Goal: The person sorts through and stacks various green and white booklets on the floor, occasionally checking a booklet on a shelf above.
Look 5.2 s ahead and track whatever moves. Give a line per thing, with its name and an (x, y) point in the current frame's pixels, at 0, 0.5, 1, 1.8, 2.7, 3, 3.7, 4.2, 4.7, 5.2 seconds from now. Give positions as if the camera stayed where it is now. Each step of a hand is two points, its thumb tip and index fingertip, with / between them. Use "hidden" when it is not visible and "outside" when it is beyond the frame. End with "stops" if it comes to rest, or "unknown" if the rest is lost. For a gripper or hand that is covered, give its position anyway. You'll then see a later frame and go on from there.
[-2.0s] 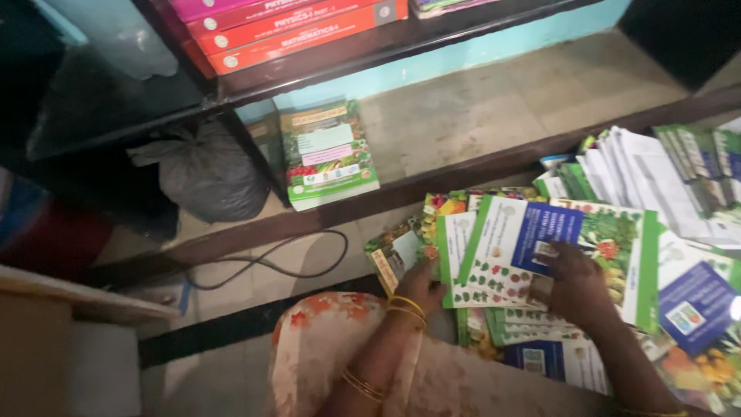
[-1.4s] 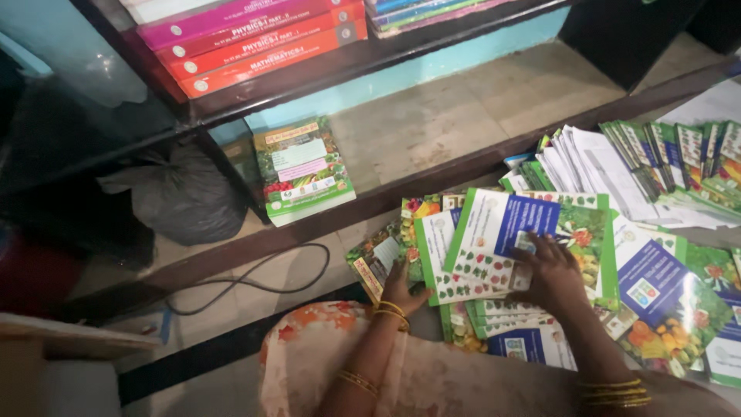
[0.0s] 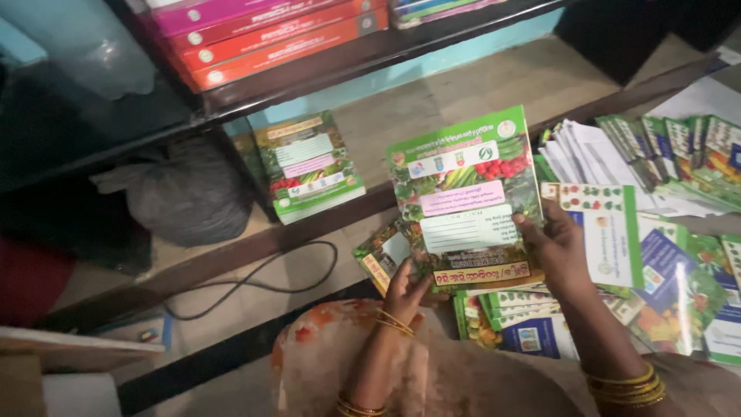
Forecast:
green vegetable-cover booklet: (465, 199) (444, 246) (443, 227) (447, 251) (365, 165) (311, 153) (302, 162) stops
left hand: (428, 281)/(423, 260) (370, 266)/(370, 243) (416, 286)/(417, 274) (415, 295)/(406, 274) (347, 226)/(340, 218) (299, 199)/(285, 197) (320, 216)/(306, 192) (313, 214)/(302, 197) stops
right hand: (517, 220)/(518, 206) (520, 241)/(493, 226) (487, 237)/(504, 192) (480, 278)/(490, 242) (493, 265)/(491, 242) (482, 272)/(476, 247) (479, 275)/(472, 242) (476, 274)/(467, 248) (478, 276)/(468, 256) (481, 279)/(468, 258)

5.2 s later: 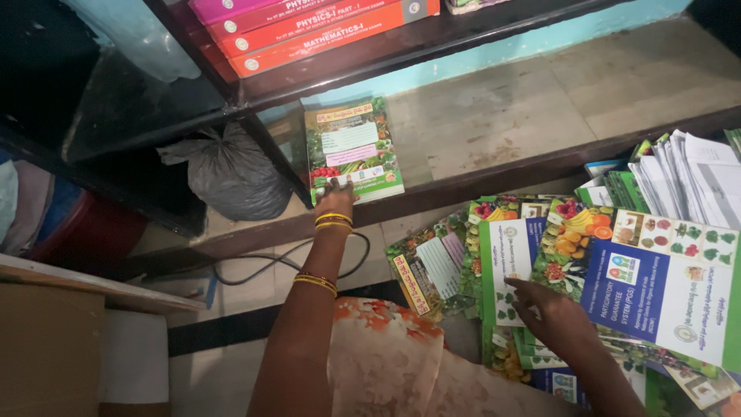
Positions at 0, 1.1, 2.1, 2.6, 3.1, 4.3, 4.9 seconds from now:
left hand: (358, 198)/(351, 181) (402, 167)/(390, 144) (407, 178)/(401, 151) (392, 187)/(403, 174) (388, 196)/(381, 191) (315, 208)/(310, 195) (318, 210)/(316, 197)

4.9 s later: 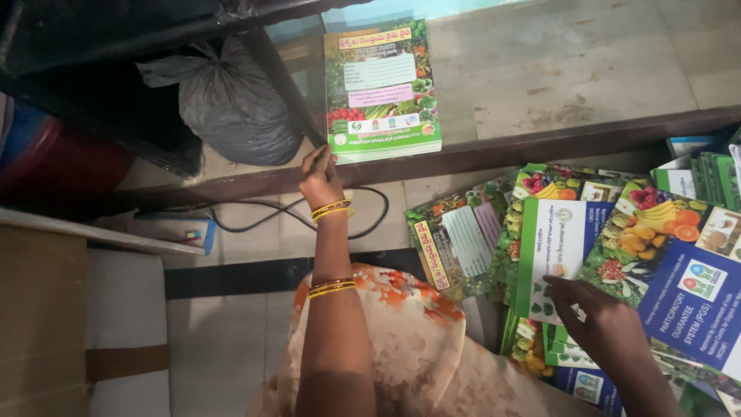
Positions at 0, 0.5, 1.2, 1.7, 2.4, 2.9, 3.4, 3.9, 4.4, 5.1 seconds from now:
green vegetable-cover booklet: (689, 290) (689, 290) (689, 290) (689, 290) (689, 290) (690, 281) (649, 263) (701, 200) (600, 249) (632, 253)
left hand: (330, 159)/(329, 144) (336, 156)/(328, 145) (336, 155)/(334, 145) (337, 156)/(337, 146) (336, 156)/(335, 144) (559, 325)/(575, 299) (589, 359)/(607, 320) (552, 300)/(542, 271) (540, 303)/(536, 276) (547, 313)/(554, 281)
right hand: (553, 300)/(549, 280) (496, 214)/(493, 191) (446, 130)/(444, 108) (446, 131)/(444, 109) (516, 353)/(514, 315) outside outside outside (587, 328)/(577, 316) outside

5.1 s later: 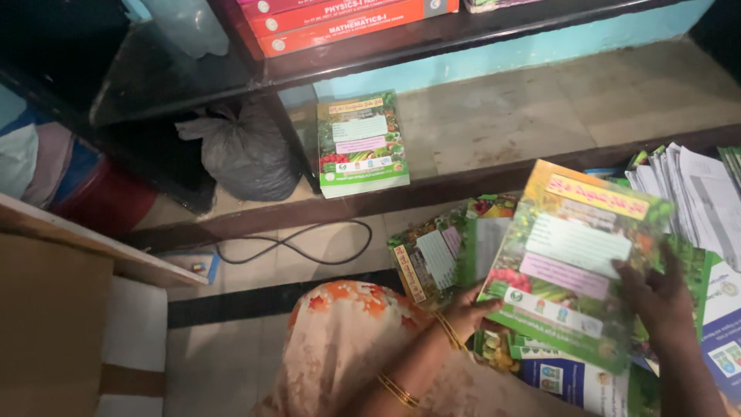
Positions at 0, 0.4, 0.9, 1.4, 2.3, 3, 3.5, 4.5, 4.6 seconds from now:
green vegetable-cover booklet: (573, 264) (518, 215) (495, 215) (414, 147) (363, 135) (356, 140) stops
left hand: (498, 303)/(503, 280) (476, 280)/(475, 263) (480, 281)/(481, 271) (412, 205)/(417, 205) (363, 183)/(364, 181) (367, 194)/(354, 169) (364, 192)/(355, 179) stops
right hand: (626, 266)/(674, 252) (580, 306)/(589, 263) (541, 289)/(535, 278) (552, 282)/(552, 272) (545, 287)/(544, 276) stops

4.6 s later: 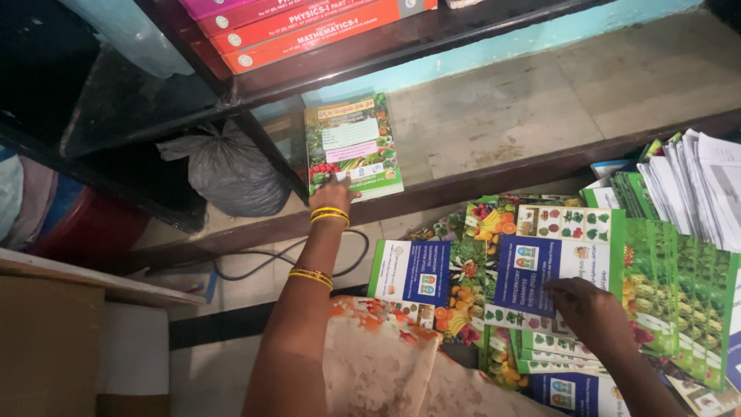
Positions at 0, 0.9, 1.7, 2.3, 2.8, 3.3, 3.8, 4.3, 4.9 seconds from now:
left hand: (359, 194)/(349, 185) (370, 196)/(360, 168) (395, 192)/(401, 179) (398, 202)/(396, 172) (318, 212)/(299, 201) (314, 204)/(306, 194) stops

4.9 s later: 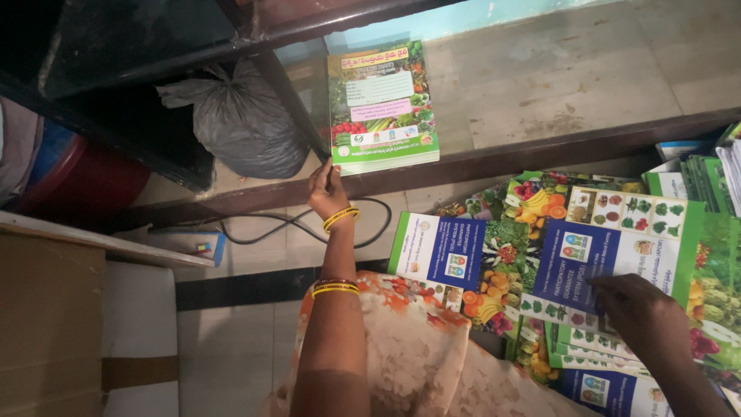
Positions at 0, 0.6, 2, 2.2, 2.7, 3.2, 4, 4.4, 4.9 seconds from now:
green vegetable-cover booklet: (465, 261) (465, 261) (538, 285) (527, 281) (573, 304) (620, 261) (607, 258) (606, 245) (611, 246)
green vegetable-cover booklet: (595, 255) (595, 255) (607, 256) (545, 239) (502, 265) stops
left hand: (336, 168)/(330, 159) (338, 180)/(323, 170) (527, 341)/(531, 265) (528, 335)/(524, 261) (556, 370)/(576, 294) (540, 303)/(531, 257) (504, 275)/(499, 263) (503, 271)/(495, 259) (509, 276)/(507, 266)
right hand: (599, 291)/(594, 287) (598, 293)/(593, 282) (654, 311)/(677, 291) (608, 307)/(610, 295) (636, 296)/(658, 276) (692, 316)/(684, 294) (737, 290)/outside (644, 287)/(639, 274) (648, 282)/(641, 282)

